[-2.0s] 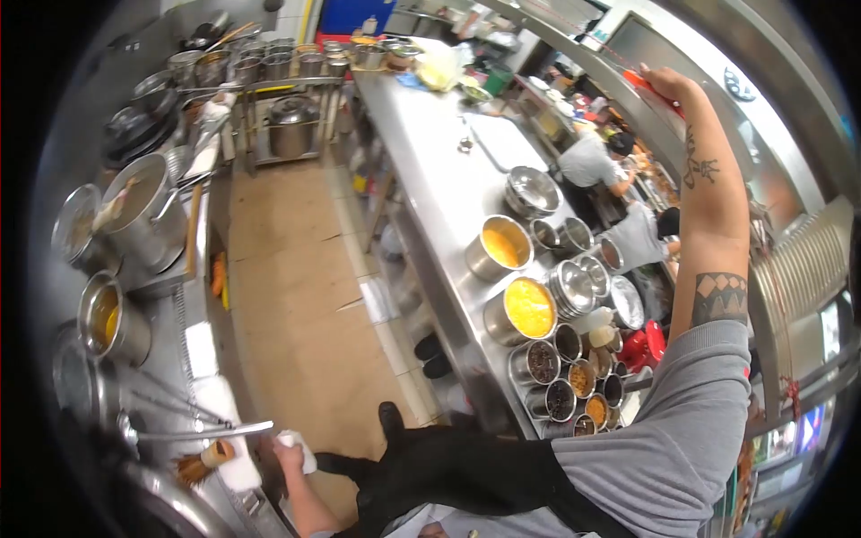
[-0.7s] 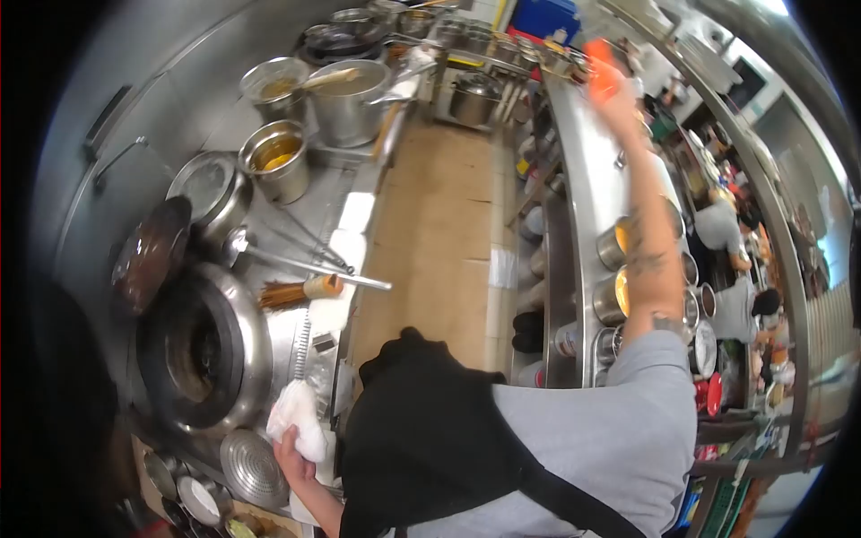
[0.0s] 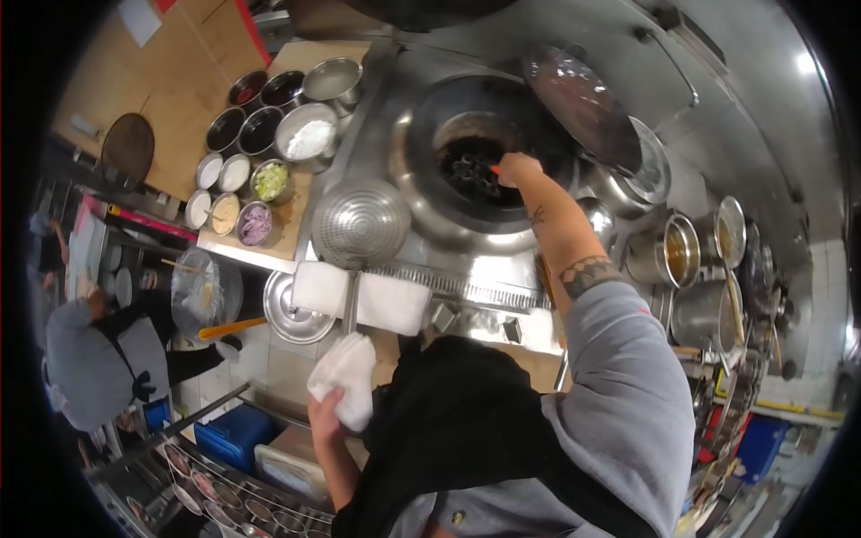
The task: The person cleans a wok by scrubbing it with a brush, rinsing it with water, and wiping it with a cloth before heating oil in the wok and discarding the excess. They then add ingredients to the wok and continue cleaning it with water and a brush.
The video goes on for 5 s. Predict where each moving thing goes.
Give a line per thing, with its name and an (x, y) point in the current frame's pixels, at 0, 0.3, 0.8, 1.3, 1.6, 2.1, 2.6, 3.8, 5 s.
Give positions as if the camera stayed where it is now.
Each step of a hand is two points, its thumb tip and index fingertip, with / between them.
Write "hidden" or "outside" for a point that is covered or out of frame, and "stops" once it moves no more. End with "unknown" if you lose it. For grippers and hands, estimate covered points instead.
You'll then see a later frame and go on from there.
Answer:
orange long-nosed lighter: (496, 169) (499, 167) (505, 162) (495, 171) (523, 189) (586, 236) (690, 436) hidden hidden
white cloth: (346, 378) (344, 395) (334, 398) (345, 379) (347, 396) (363, 349) (450, 336) (567, 386) (612, 166)
left hand: (341, 392)/(329, 362) (337, 416)/(325, 380) (330, 425)/(311, 379) (335, 406)/(319, 359) (339, 425)/(321, 385) (341, 372)/(346, 319) (414, 328)/(452, 326) (568, 379)/(572, 374) (633, 150)/(607, 167)
right hand: (505, 179)/(507, 171) (502, 183)/(505, 176) (523, 174)/(519, 163) (506, 179)/(506, 170) (504, 184)/(504, 177) (596, 273)/(599, 239) (667, 456)/(687, 445) unknown

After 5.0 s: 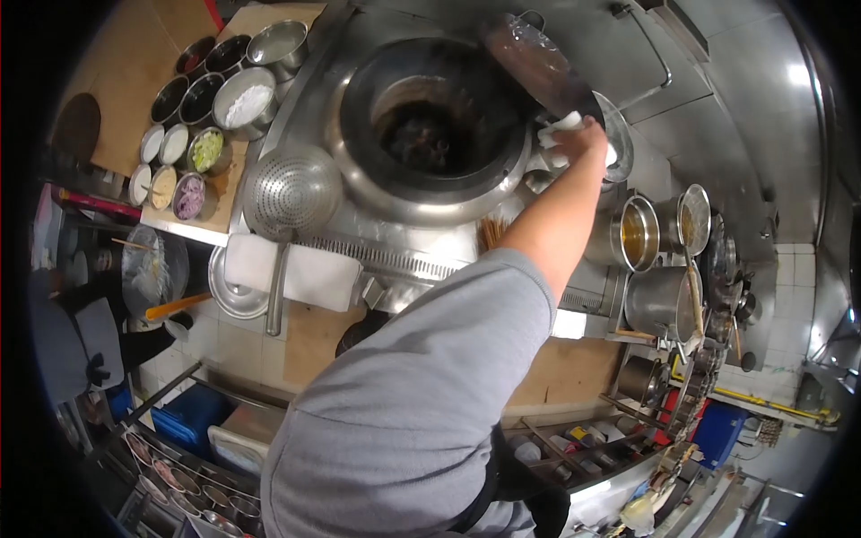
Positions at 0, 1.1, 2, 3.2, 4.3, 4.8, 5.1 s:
white cloth: (565, 137) (477, 201) (352, 310) (381, 290) (465, 306) (433, 301) (432, 290)
dark wok with loop handles: (543, 71) (482, 103) (440, 115) stops
left hand: (590, 121)/(560, 138) (476, 181)/(477, 178) (332, 304)/(348, 300) (364, 295)/(381, 284) (413, 323)/(426, 279) (417, 294)/(433, 278) (412, 281)/(401, 253)

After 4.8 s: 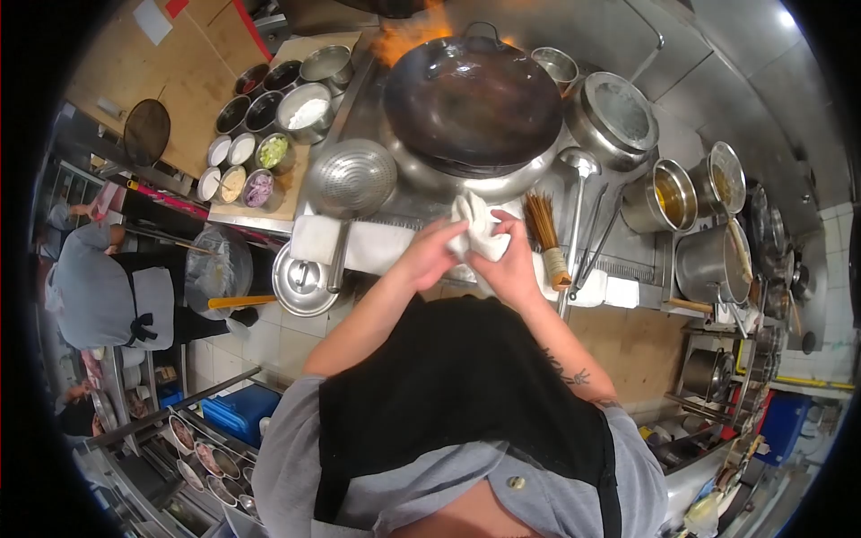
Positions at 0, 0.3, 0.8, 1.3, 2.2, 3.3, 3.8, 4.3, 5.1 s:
white cloth: (476, 229) (475, 222) (484, 220) (470, 248) (478, 262) (505, 247) (443, 248) (390, 273) (386, 243)
left hand: (461, 220)/(476, 213) (458, 215)/(446, 194) (469, 234)/(478, 217) (463, 228)/(467, 216) (447, 239)/(466, 237) (489, 242)/(498, 231) (445, 230)/(448, 215) (377, 253)/(350, 246) (371, 243)/(348, 217)
right hand: (473, 255)/(499, 230) (466, 251)/(490, 241) (483, 231)/(494, 224) (476, 238)/(473, 231) (516, 248)/(521, 226) (497, 248)/(511, 241) (438, 271)/(434, 246) (396, 289)/(384, 271) (442, 263)/(441, 250)

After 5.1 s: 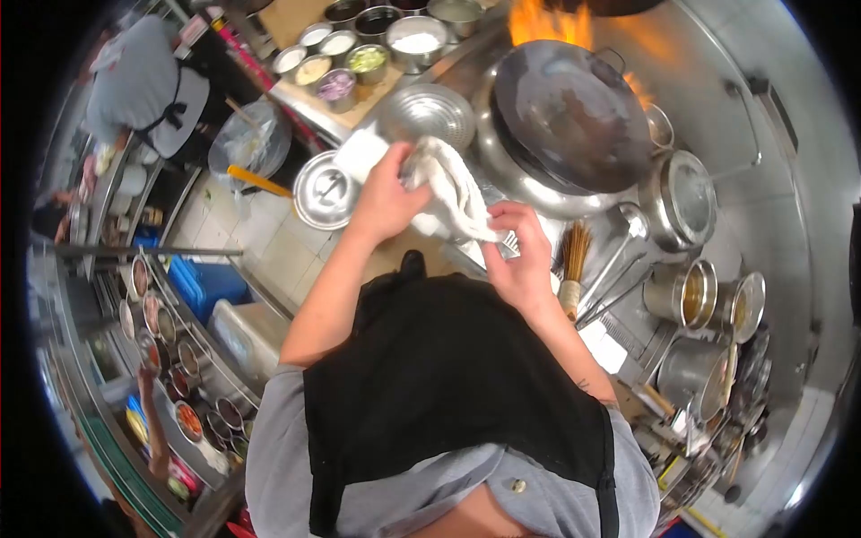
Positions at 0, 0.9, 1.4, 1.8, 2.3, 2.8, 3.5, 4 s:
white cloth: (447, 191) (524, 242) (498, 249) (499, 239) (537, 190) (537, 174) (535, 188) (535, 183)
bamboo wok brush: (574, 266) (574, 266) (574, 266) (574, 261) (656, 218) (684, 118) (538, 111) (531, 106)
left hand: (432, 183)/(421, 149) (531, 213)/(535, 215) (485, 215)/(515, 235) (499, 226)/(506, 234) (542, 164)/(546, 172) (541, 149)/(546, 162) (543, 174)/(544, 178) (543, 167)/(542, 169)
right hand: (490, 237)/(498, 224) (547, 227)/(541, 220) (581, 271)/(578, 261) (564, 295)/(580, 279) (641, 239)/(661, 226) (671, 133)/(688, 131) (541, 121)/(549, 117) (543, 115)/(543, 117)

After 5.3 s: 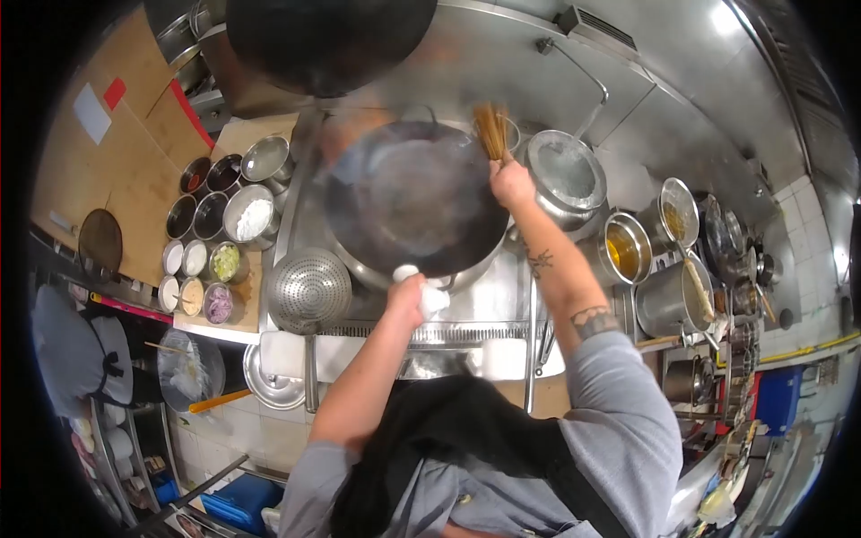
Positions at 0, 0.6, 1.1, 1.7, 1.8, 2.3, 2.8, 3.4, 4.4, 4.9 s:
white cloth: (426, 293) (422, 291) (415, 297) (384, 343) (390, 344) (396, 348) (387, 357) (410, 347) (403, 354) (398, 358)
bamboo wok brush: (494, 143) (496, 120) (515, 217) (510, 321) stops
long steel ladle: (531, 316) (531, 316) (531, 316) (534, 308) (533, 309) (556, 300) (624, 177) (594, 286) (634, 312) (639, 304)
steel swivel faucet spout: (583, 69) (583, 69) (583, 69) (583, 69) (583, 69) (583, 69) (591, 70) (598, 99) stops
left hand: (424, 277)/(426, 276) (421, 278)/(423, 276) (414, 276)/(420, 278) (368, 347)/(382, 333) (375, 347)/(390, 331) (381, 353)/(394, 337) (377, 366)/(385, 345) (407, 350)/(413, 331) (399, 352)/(406, 342) (393, 355)/(400, 346)
right hand: (485, 173)/(495, 174) (504, 137)/(511, 144) (526, 233)/(530, 220) (530, 380)/(535, 370) (527, 383)/(535, 370) (544, 373)/(553, 365) (608, 192)/(610, 193) (576, 322)/(577, 317) (627, 326)/(625, 327) (637, 301)/(632, 306)

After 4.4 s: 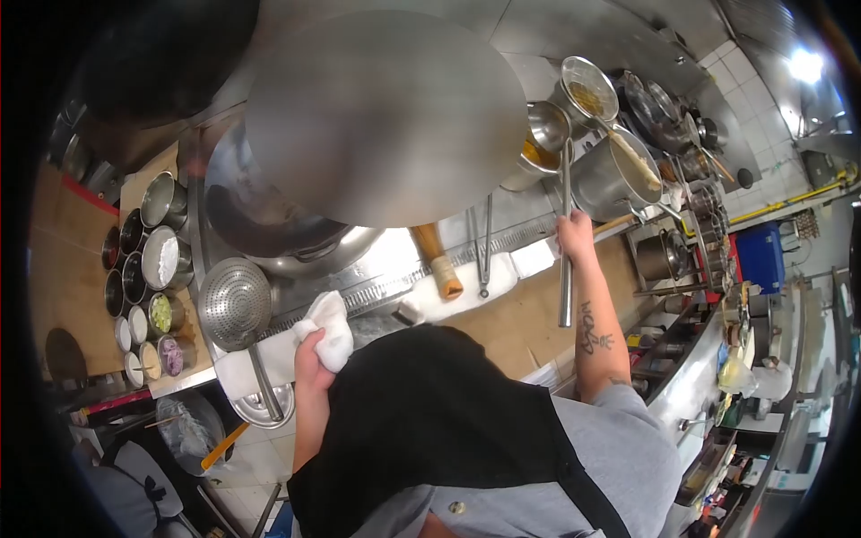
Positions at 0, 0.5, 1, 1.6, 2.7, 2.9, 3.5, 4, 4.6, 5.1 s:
white cloth: (328, 330) (325, 335) (327, 332) (313, 294) (325, 264) (321, 264) (325, 321) (311, 341) stops
long steel ladle: (565, 202) (568, 191) (584, 173) (573, 162) (355, 236) (368, 240) (441, 229) (567, 195) (566, 169) (590, 168)
left hand: (322, 330)/(328, 316) (317, 335)/(324, 322) (318, 333)/(326, 319) (295, 279)/(308, 272) (314, 246)/(324, 245) (304, 245)/(317, 245) (306, 315)/(321, 304) (285, 338)/(305, 319) stops
right hand: (560, 219)/(560, 220) (562, 188)/(559, 195) (586, 159)/(572, 158) (590, 143)/(560, 144) (361, 236)/(357, 230) (374, 241)/(369, 232) (457, 201)/(427, 197) (562, 202)/(560, 201) (563, 156)/(571, 160) (591, 153)/(585, 153)

